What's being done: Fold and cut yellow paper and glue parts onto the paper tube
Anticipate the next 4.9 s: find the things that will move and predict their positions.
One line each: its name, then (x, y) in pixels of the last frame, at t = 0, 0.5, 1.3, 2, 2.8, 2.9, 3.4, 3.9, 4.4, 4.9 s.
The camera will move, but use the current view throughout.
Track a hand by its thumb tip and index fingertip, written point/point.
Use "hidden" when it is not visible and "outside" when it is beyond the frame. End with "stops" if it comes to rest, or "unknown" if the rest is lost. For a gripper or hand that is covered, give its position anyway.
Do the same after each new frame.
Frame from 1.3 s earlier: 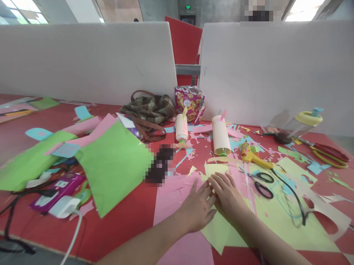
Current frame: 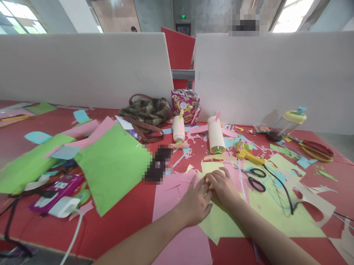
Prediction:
small yellow paper sheet: (212, 216) (207, 212) (200, 209) (199, 208) (197, 210) (197, 210) (197, 211) (196, 208) stops
left hand: (214, 205)/(214, 192) (209, 180)/(207, 174) (208, 178)/(207, 184) (206, 179)/(205, 184) (204, 181)/(206, 184) (205, 182)/(207, 184) (205, 181)/(206, 185) stops
right hand: (211, 186)/(205, 180) (214, 184)/(208, 180) (214, 180)/(208, 180) (214, 181)/(208, 179) (213, 182)/(210, 184) (213, 183)/(210, 184) (212, 183)/(210, 187) (212, 183)/(208, 183) stops

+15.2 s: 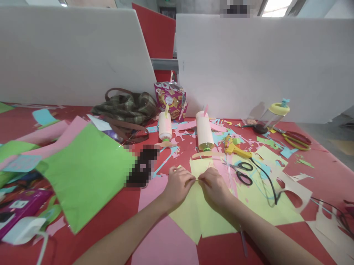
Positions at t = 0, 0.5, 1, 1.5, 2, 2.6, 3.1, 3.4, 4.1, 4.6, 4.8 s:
small yellow paper sheet: (192, 205) (189, 203) (190, 202) (191, 202) (191, 200) (191, 198) (192, 197) (191, 196) (193, 195) (190, 192) (191, 191)
left hand: (195, 180)/(197, 185) (195, 179)/(196, 184) (195, 179)/(196, 183) (196, 179)/(198, 184) (194, 178)/(197, 182) (195, 177)/(197, 181) (194, 178)/(196, 181) (194, 178)/(196, 180) (194, 177)/(196, 179) (192, 176)/(194, 177) (191, 175)/(193, 177)
right hand: (201, 180)/(199, 183) (200, 180)/(199, 182) (200, 179)/(199, 182) (200, 180)/(198, 182) (201, 179)/(199, 180) (201, 177)/(199, 179) (202, 177)/(200, 180) (201, 177)/(200, 180) (202, 176)/(201, 179) (203, 176)/(201, 178) (204, 174)/(202, 176)

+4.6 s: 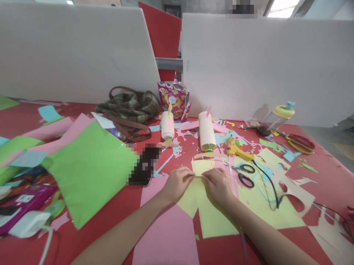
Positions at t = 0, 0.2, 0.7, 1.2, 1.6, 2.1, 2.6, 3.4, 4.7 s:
small yellow paper sheet: (192, 192) (192, 191) (192, 190) (192, 190) (193, 196) (195, 198) (197, 199) (201, 197) (201, 199)
left hand: (194, 176)/(196, 178) (193, 175)/(195, 177) (193, 176)/(194, 174) (192, 175)/(194, 177) (195, 180)/(197, 183) (198, 182)/(198, 187) (195, 184)/(197, 188) (193, 196)/(197, 182) (197, 211)/(200, 194)
right hand: (205, 177)/(203, 179) (206, 175)/(204, 177) (207, 175)/(204, 176) (206, 177)/(204, 175) (203, 180)/(200, 184) (203, 182)/(201, 185) (204, 187)/(200, 189) (207, 203)/(200, 183) (210, 207)/(204, 187)

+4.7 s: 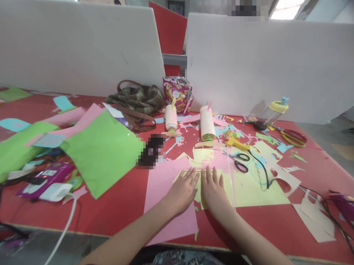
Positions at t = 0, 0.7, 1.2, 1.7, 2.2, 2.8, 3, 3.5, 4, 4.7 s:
small yellow paper sheet: (200, 180) (202, 183) (201, 184) (200, 184) (200, 186) (200, 189) (200, 191) (200, 190) (199, 163) (199, 165)
left hand: (196, 188)/(200, 176) (192, 195)/(202, 179) (196, 195)/(201, 180) (195, 196)/(198, 181) (192, 198)/(200, 184) (194, 204)/(198, 193) (193, 200)/(200, 195) (191, 192)/(197, 194) (192, 167)/(194, 171) (193, 171)/(195, 175)
right hand: (208, 187)/(203, 171) (212, 191)/(204, 176) (211, 190)/(203, 175) (207, 193)/(202, 179) (209, 198)/(202, 184) (206, 204)/(202, 193) (211, 197)/(204, 193) (212, 191)/(207, 194) (205, 166)/(205, 169) (209, 173)/(204, 167)

